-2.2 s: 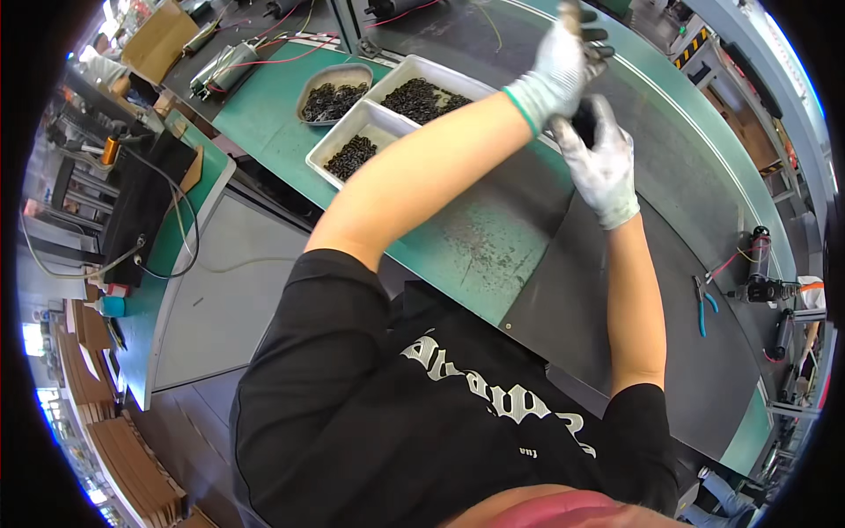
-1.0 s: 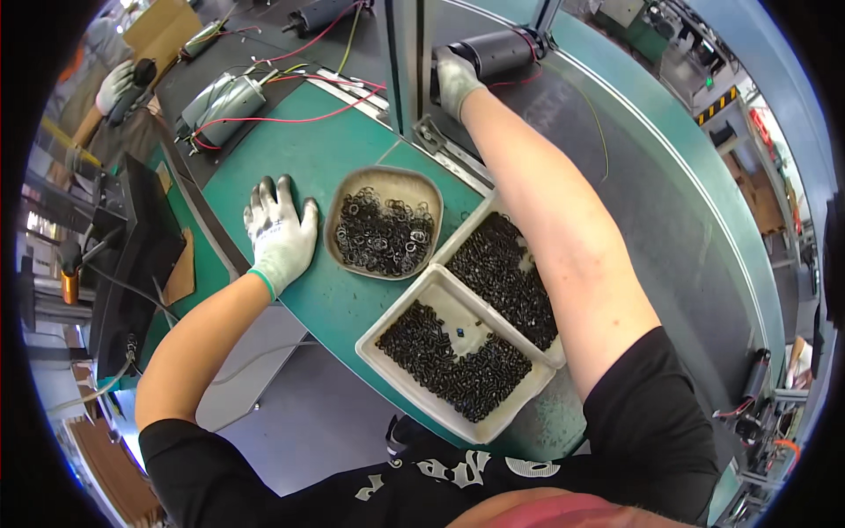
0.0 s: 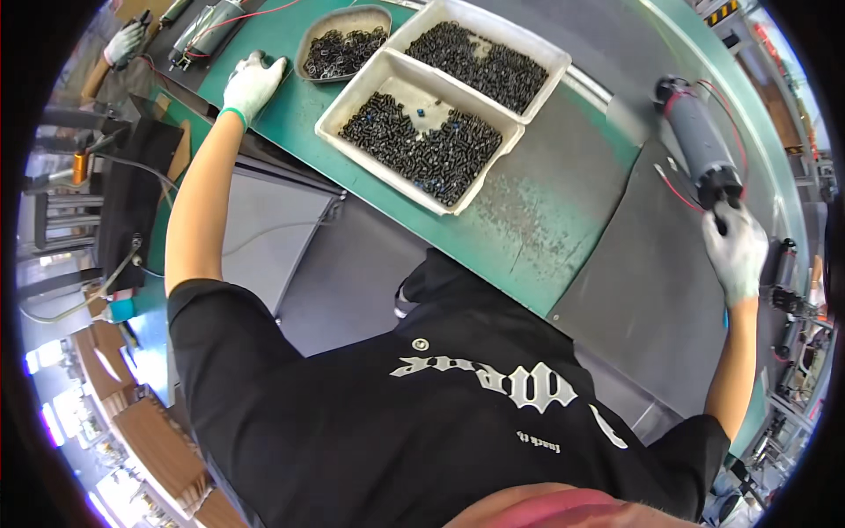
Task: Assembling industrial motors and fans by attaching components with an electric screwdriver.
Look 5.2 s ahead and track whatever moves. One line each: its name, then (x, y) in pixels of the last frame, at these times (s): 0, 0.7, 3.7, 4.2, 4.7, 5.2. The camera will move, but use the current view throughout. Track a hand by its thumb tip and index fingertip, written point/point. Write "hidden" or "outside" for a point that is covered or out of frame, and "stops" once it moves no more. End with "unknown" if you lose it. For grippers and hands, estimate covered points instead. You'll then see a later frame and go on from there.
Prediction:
grey cylindrical motor with wires: (697, 139) (706, 222) (703, 283) (701, 285) (714, 248) (707, 283)
black electric screwdriver: (791, 302) (791, 302) hidden (729, 323) (726, 342) (724, 357)
left hand: (275, 59)/(254, 52) (489, 53)/(493, 36) (673, 302)/(679, 303) (676, 302)/(679, 304) (679, 305)/(677, 319) (408, 110)/(394, 93)
right hand: (712, 214)/(719, 209) (659, 281)/(660, 275) unknown

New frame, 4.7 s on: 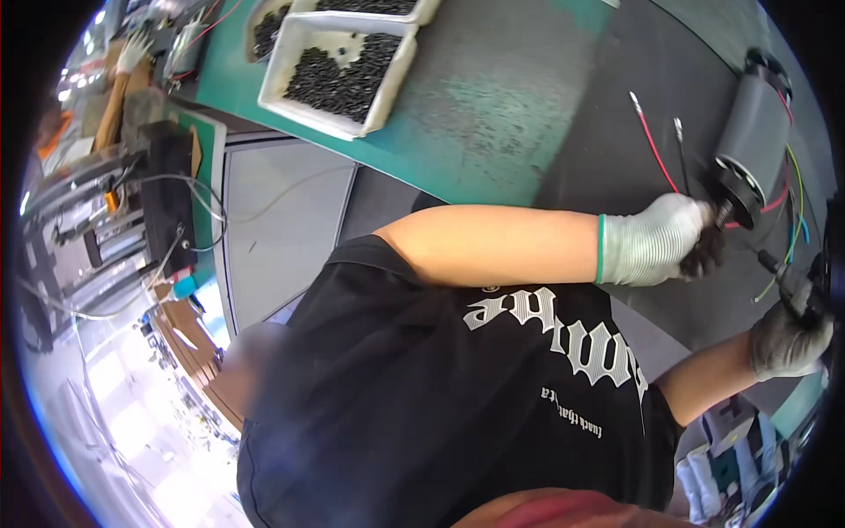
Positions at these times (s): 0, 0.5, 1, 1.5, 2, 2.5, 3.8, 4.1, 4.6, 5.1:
grey cylindrical motor with wires: (754, 136) (750, 191) (750, 191) (750, 191) (750, 191) (750, 191) (747, 145) (750, 140) (737, 144) (750, 135)
black electric screwdriver: (788, 295) (784, 313) (789, 320) (796, 362) (788, 368) (798, 320) (821, 305) (814, 307) hidden hidden
blue-handled pliers: (801, 224) (801, 224) (801, 224) (801, 224) (801, 224) (801, 224) (801, 224) (801, 224) (801, 224) (806, 250)
left hand: (718, 223)/(715, 245) (346, 42)/(332, 32) (330, 38)/(317, 27) (713, 217)/(726, 231) (727, 254)/(720, 254) (723, 225)/(714, 256) (718, 194)/(715, 210) (721, 221)/(712, 232) (708, 221)/(700, 199) (267, 15)/(259, 10)

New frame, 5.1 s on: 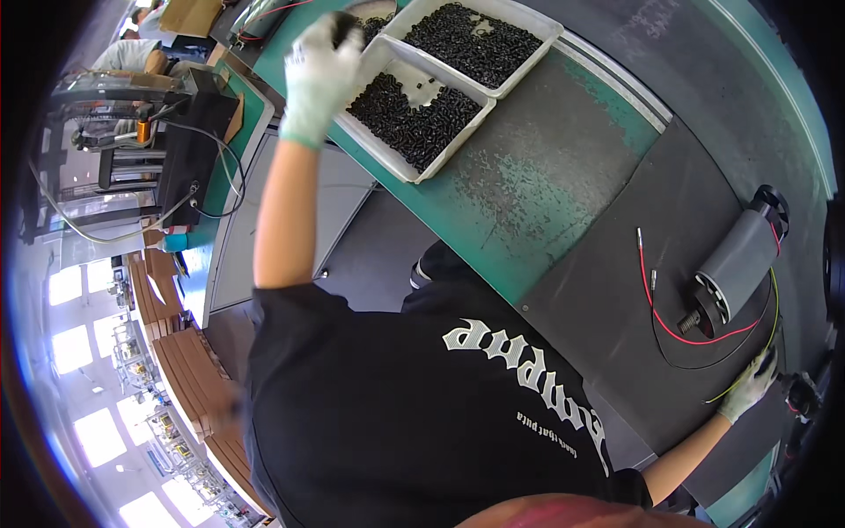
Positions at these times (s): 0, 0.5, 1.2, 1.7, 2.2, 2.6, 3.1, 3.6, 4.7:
left hand: (356, 29)/(349, 19) (350, 18)/(346, 13) (354, 25)/(350, 17) (361, 26)/(360, 12) (379, 8)/(373, 1) (370, 13)/(362, 10) (363, 16)/(360, 11) (345, 7)/(343, 3) (339, 4)/outside

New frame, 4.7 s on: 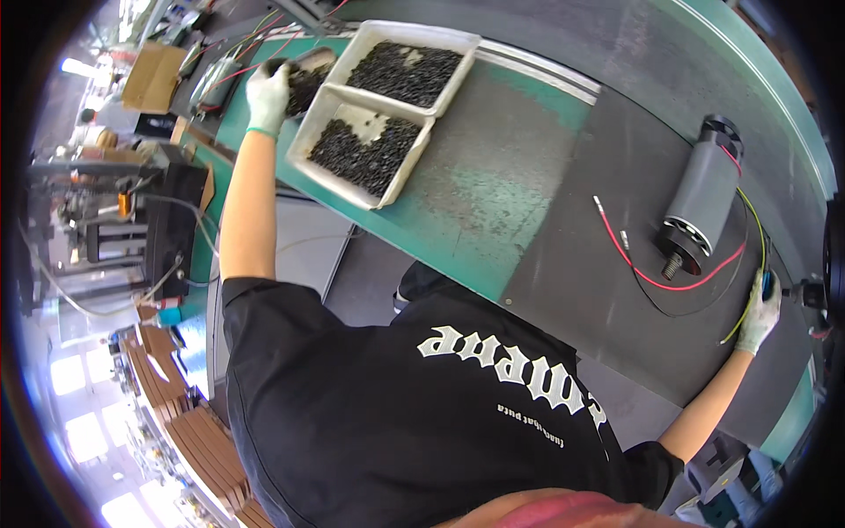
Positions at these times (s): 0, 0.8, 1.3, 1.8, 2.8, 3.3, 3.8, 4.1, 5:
grey cylindrical motor with wires: (702, 194) (702, 194) (702, 194) (700, 201) (724, 291) (748, 280) (756, 128) (758, 122) (781, 142)
blue-handled pliers: (768, 284) (792, 244) (794, 192) (755, 209) (796, 286) (763, 287) (733, 288) stops
left hand: (285, 65)/(284, 60) (778, 151)/(766, 120) (772, 139)/(769, 79) (756, 160)/(709, 126) (710, 374)/(790, 288) (739, 310)/(783, 203) (591, 299)/(598, 271) (483, 290)/(498, 268) (267, 118)/(257, 110)
right hand: (760, 273)/(772, 271) (785, 254)/(821, 206) (789, 200)/(808, 166) (755, 216)/(744, 200) (788, 288)/(812, 255) (666, 294)/(703, 260) (769, 131)/(763, 121) (739, 76)/(745, 74) outside

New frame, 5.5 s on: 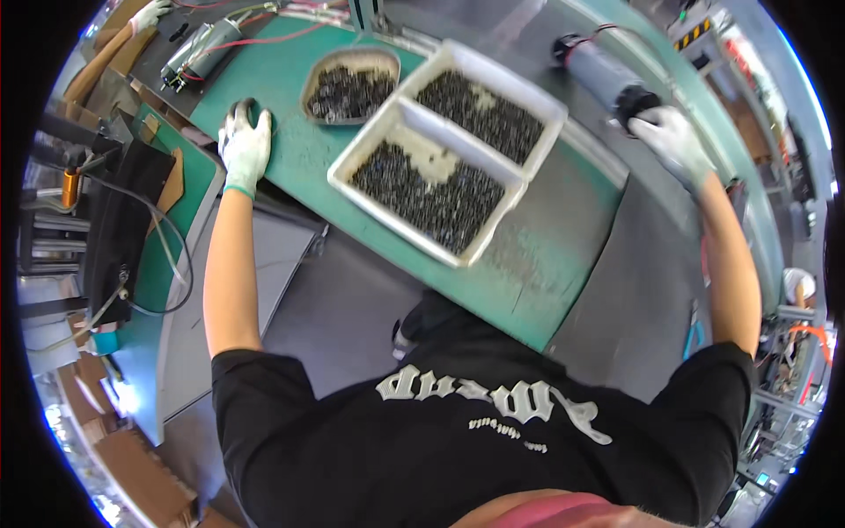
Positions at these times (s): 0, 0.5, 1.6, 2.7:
grey cylindrical motor with wires: (603, 79) (641, 231) (622, 230) (622, 230)
black electric screwdriver: (762, 324) (762, 324) (763, 312) (722, 346)
left hand: (263, 112)/(248, 99) (446, 71)/(443, 55) (478, 77)/(462, 67) (662, 326)/(664, 324)
right hand: (633, 122)/(645, 130) (611, 303)/(615, 313) (748, 308)/(752, 296) (748, 334)/(742, 302)

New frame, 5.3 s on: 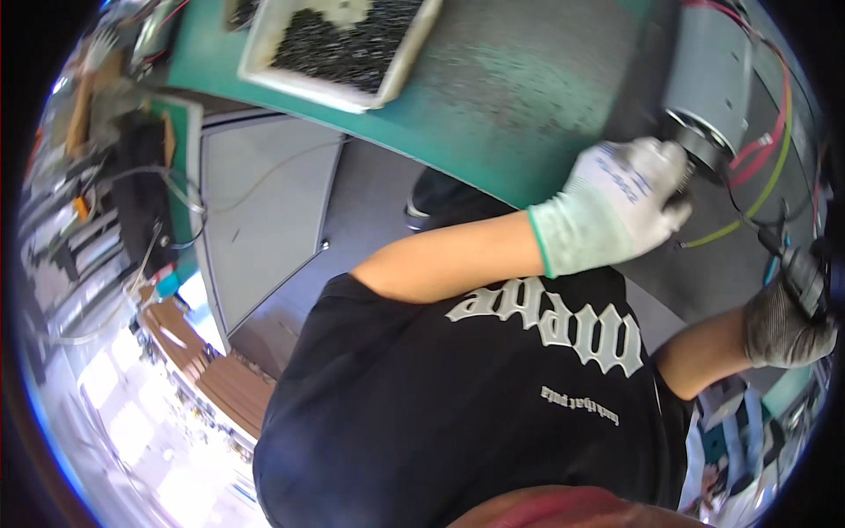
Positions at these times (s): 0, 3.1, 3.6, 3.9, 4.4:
grey cylindrical motor with wires: (708, 82) (698, 139) (704, 148) (703, 137) (724, 76)
left hand: (681, 207)/(666, 172) (677, 166)/(694, 190) (691, 181)/(694, 202) (691, 199)/(670, 202) (609, 199)/(591, 172)

